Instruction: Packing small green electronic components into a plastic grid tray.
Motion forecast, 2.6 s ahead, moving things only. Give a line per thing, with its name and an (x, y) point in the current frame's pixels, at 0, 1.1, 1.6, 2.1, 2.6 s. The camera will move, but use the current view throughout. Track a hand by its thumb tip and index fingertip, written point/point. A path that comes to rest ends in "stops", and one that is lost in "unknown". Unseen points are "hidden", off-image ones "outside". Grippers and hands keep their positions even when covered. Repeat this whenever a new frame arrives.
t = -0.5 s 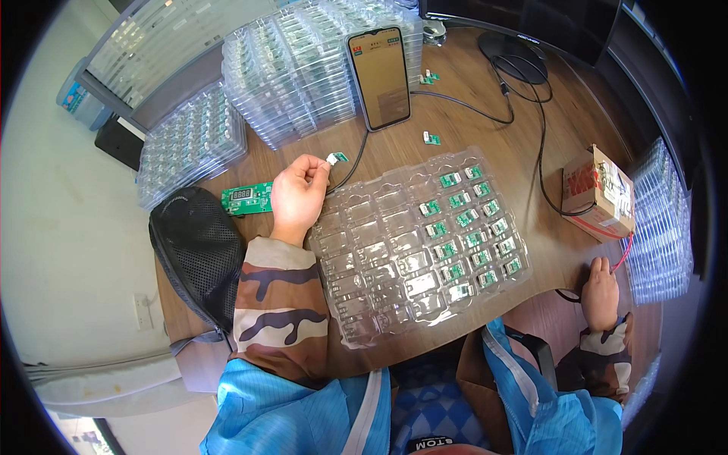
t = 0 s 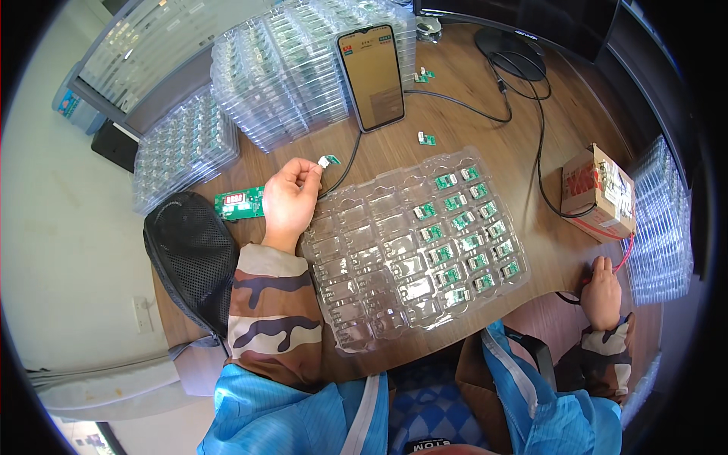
right hand: (597, 282)/(598, 268) (595, 278)/(596, 268) (559, 223)/(564, 205) (386, 127)/(398, 95) (382, 107)/(399, 80)

